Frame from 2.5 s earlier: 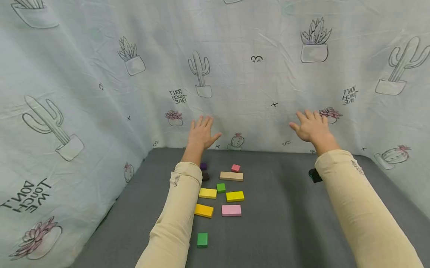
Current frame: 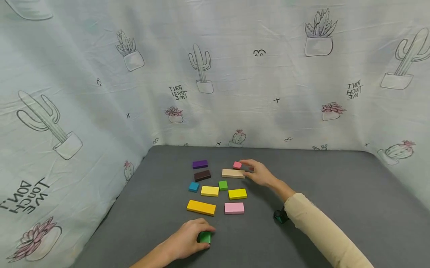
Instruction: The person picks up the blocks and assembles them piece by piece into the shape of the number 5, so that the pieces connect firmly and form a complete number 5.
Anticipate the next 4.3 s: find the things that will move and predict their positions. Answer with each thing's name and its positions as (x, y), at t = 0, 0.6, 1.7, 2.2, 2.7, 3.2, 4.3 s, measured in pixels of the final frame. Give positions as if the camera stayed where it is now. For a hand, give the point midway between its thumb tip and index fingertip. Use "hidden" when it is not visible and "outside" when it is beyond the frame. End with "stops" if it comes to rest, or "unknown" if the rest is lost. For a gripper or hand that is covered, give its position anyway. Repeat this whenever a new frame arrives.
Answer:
long natural wood block: (233, 173) (233, 173) (236, 168) (254, 167) (266, 172) stops
right hand: (239, 169) (232, 174) (236, 169) (253, 168) (265, 173) (263, 172) (223, 179)

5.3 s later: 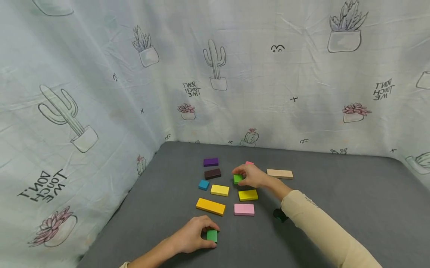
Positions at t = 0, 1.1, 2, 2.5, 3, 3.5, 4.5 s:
small lime green block: (238, 179) (292, 169) (298, 175) stops
right hand: (234, 181) (289, 171) (295, 177) (292, 177) (290, 177) (286, 166) (267, 171)

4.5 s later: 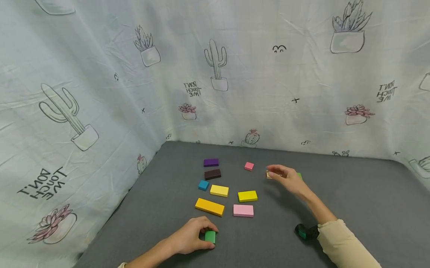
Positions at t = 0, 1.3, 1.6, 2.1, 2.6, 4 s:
bright yellow block: (247, 196) (248, 196) (249, 197) (254, 193) (259, 196) (272, 187)
right hand: (268, 172) (247, 197) (246, 198) (250, 192) (254, 195) (272, 186)

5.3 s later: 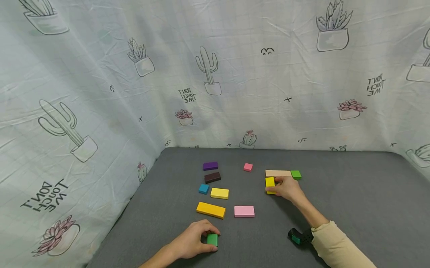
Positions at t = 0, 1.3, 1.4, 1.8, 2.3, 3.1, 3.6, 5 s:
light pink rectangular block: (245, 211) (245, 211) (245, 211) (245, 211) (245, 211) (245, 211) (243, 212) (260, 180)
right hand: (271, 187) (271, 187) (271, 187) (273, 181) (260, 179) (244, 206) (240, 214) (255, 183)

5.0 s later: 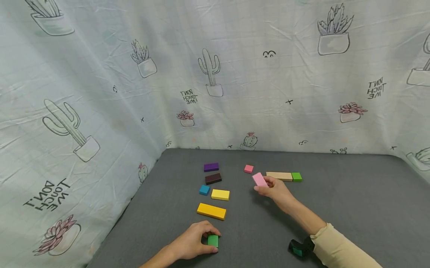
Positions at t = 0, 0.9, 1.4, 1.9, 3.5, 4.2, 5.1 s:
light pink rectangular block: (261, 182) (270, 189) (272, 196) (272, 201) stops
right hand: (256, 184) (268, 186) (271, 194) (273, 201) (275, 204) (276, 189) (249, 180)

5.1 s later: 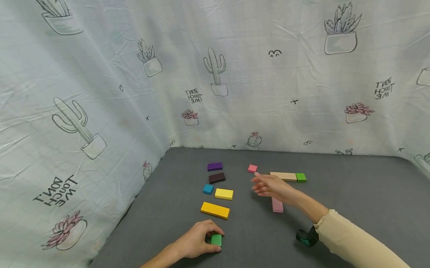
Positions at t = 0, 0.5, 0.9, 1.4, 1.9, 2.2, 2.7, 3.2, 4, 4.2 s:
long orange block: (215, 210) (215, 210) (215, 210) (215, 210) (213, 212) (214, 213) (218, 209) (234, 198) (273, 198) (285, 199)
right hand: (253, 179) (234, 185) (222, 198) (211, 210) (210, 215) (210, 214) (215, 211) (232, 200) (271, 201) (284, 202)

